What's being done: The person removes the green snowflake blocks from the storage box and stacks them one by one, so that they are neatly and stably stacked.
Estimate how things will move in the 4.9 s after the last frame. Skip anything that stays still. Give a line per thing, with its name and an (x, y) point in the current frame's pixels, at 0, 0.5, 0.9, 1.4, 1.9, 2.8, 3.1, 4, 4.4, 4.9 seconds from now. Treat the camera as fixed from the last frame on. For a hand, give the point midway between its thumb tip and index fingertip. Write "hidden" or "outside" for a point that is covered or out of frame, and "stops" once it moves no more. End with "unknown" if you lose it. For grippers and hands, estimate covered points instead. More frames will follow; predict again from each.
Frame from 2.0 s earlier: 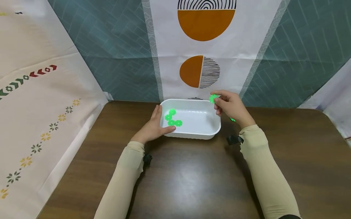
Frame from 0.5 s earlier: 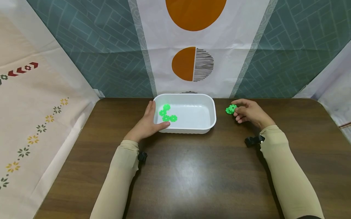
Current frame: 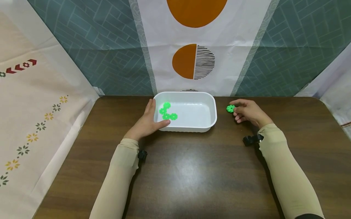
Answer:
right hand: (231, 107) (232, 107) (231, 107) (231, 106) (231, 106) (232, 107) (233, 105) (186, 92) (176, 94) (172, 114)

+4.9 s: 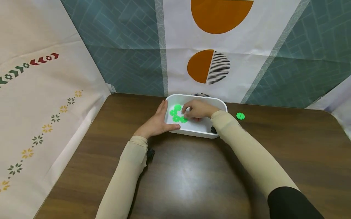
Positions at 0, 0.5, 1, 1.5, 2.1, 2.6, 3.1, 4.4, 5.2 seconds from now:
green snowflake block: (184, 120) (184, 117) (186, 118) (187, 116) (193, 107) (209, 96) (223, 100) (245, 108) (246, 111)
right hand: (183, 116) (182, 118) (184, 118) (185, 119) (190, 103) (208, 94) (221, 99) (245, 106) (246, 109)

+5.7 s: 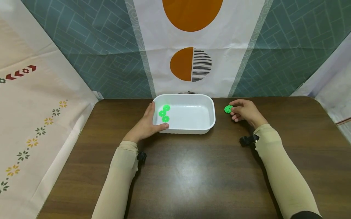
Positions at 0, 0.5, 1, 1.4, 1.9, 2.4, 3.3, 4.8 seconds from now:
right hand: (229, 107) (228, 107) (229, 106) (229, 106) (228, 107) (228, 108) (230, 106) (167, 97)

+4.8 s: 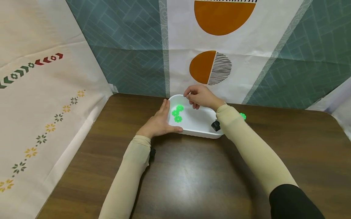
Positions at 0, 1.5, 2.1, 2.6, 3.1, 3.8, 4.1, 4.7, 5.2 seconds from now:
green snowflake block: (180, 108) (185, 112) (187, 112) (198, 97) (238, 95) (248, 104) (250, 106) (245, 113) (243, 115)
right hand: (184, 97) (183, 114) (186, 113) (197, 100) (234, 94) (248, 102) (249, 104) (246, 112) (244, 113)

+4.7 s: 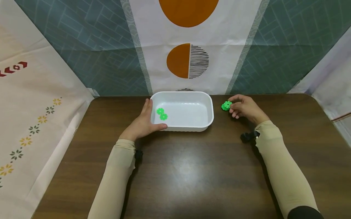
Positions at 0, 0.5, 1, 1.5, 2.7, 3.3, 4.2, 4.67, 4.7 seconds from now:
right hand: (228, 103) (227, 104) (227, 104) (226, 104) (226, 104) (220, 94) (170, 91) (162, 111) (161, 111)

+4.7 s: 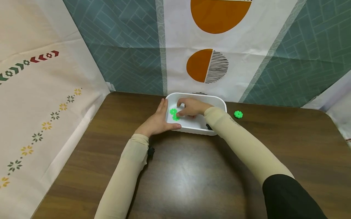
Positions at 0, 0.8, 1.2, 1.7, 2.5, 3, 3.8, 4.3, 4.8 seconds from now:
green snowflake block: (177, 117) (182, 110) (183, 110) (183, 106) (204, 95) (223, 97) (242, 106) (241, 111) (239, 113)
right hand: (176, 112) (179, 111) (182, 112) (183, 106) (204, 93) (222, 94) (242, 104) (241, 109) (240, 109)

